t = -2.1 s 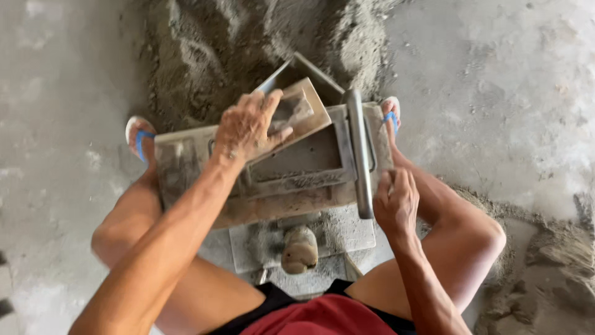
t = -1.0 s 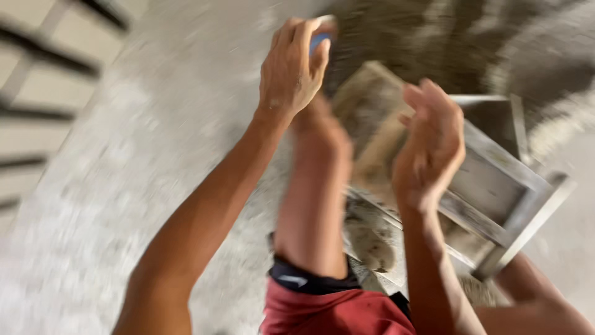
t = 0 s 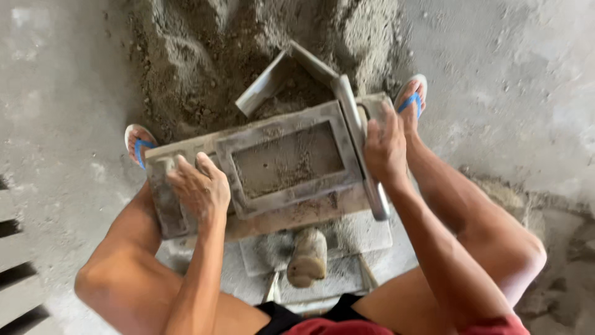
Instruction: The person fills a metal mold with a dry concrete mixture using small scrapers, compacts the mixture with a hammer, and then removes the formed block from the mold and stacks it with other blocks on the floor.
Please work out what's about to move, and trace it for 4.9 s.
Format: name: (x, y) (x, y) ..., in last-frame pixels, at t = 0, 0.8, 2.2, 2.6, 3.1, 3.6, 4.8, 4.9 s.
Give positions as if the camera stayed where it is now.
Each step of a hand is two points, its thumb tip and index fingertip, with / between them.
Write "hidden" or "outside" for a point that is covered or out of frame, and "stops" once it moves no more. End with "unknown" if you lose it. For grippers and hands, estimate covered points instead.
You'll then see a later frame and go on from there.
flat rectangular metal scraper: hidden (562, 228) (465, 244) (560, 258) (492, 195) (381, 153) (344, 131) (338, 129)
left hand: (204, 156)/(183, 155) (463, 110)/(464, 107) (572, 222)/(558, 213) (594, 212)/(582, 198) (283, 166)/(283, 147) (245, 180)/(243, 151) (235, 171)/(232, 144) (237, 172)/(233, 145)
right hand: (369, 127)/(369, 113) (438, 143)/(430, 138) (455, 239)/(446, 247) (538, 264)/(544, 268) (470, 211)/(491, 208) (383, 168)/(403, 159) (354, 146)/(364, 122) (365, 135)/(372, 124)

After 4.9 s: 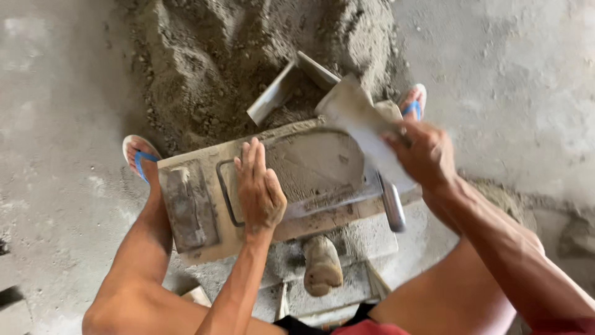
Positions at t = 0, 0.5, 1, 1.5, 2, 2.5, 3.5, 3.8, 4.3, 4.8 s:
flat rectangular metal scraper: (366, 133) (384, 155) (277, 200) (359, 169) (344, 143) (358, 176) (347, 156) outside (527, 230) (534, 222)
left hand: (271, 176)/(264, 150) (266, 174)/(261, 147) (226, 197)/(224, 166) (275, 177)/(267, 149) (272, 175)/(265, 148) (273, 178)/(263, 151) (257, 151)/(293, 123) (565, 141)/(543, 138) (568, 190)/(548, 181) (387, 174)/(389, 155)
right hand: (389, 139)/(395, 128) (390, 163)/(407, 163) (284, 208)/(299, 189) (370, 176)/(395, 145) (360, 141)/(360, 127) (346, 184)/(364, 171) (365, 184)/(363, 164) outside (524, 242)/(534, 223) (414, 174)/(417, 185)

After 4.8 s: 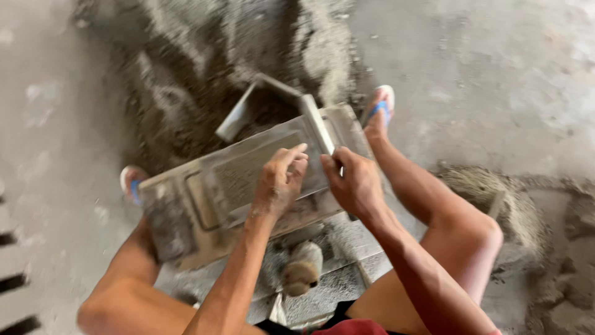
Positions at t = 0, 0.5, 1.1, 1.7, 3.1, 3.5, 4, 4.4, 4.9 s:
dark metal press plate with handle: (168, 220) (168, 220) (218, 185) (265, 176) (256, 171) (257, 172) (261, 180) (263, 175) (264, 175)
cylindrical steel rod: (327, 151) (327, 151) (327, 160) (326, 161) (269, 204) (271, 204) (280, 195) (283, 207) (293, 207)
left hand: (305, 169)/(308, 153) (169, 215)/(136, 230) (222, 202)/(197, 186) (276, 189)/(259, 169) (249, 218)/(224, 175) (246, 217)/(222, 175) (248, 216)/(224, 173) (251, 215)/(224, 173) (250, 207)/(224, 171)
right hand: (330, 166)/(337, 176) (237, 207)/(231, 194) (335, 164)/(341, 165) (340, 160)/(347, 160) (240, 196)/(252, 219) (243, 196)/(257, 221) (247, 191)/(268, 211) (258, 191)/(269, 209) (272, 192)/(279, 213)

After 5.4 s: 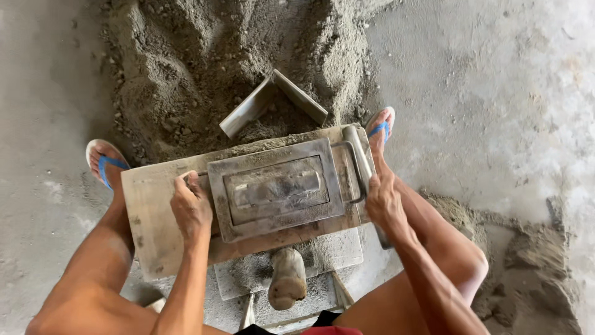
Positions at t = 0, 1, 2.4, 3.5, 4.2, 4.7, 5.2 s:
rectangular metal mold with handles: (276, 189) (281, 189) (290, 260) (289, 254) stops
dark metal press plate with handle: (277, 190) (280, 190) (305, 319) (218, 257) (146, 220) (154, 220) (154, 220)
left hand: (192, 180)/(192, 186) (194, 186)/(197, 194) (233, 277)/(236, 279) (240, 275)/(210, 260) (159, 209)/(129, 219) (217, 284)/(238, 280) (229, 283)/(259, 278)
right hand: (373, 187)/(375, 194) (344, 143)/(339, 147) (344, 243)/(342, 252) (308, 269)/(296, 259) (199, 207)/(179, 185) (382, 266)/(368, 256) (346, 264)/(331, 263)

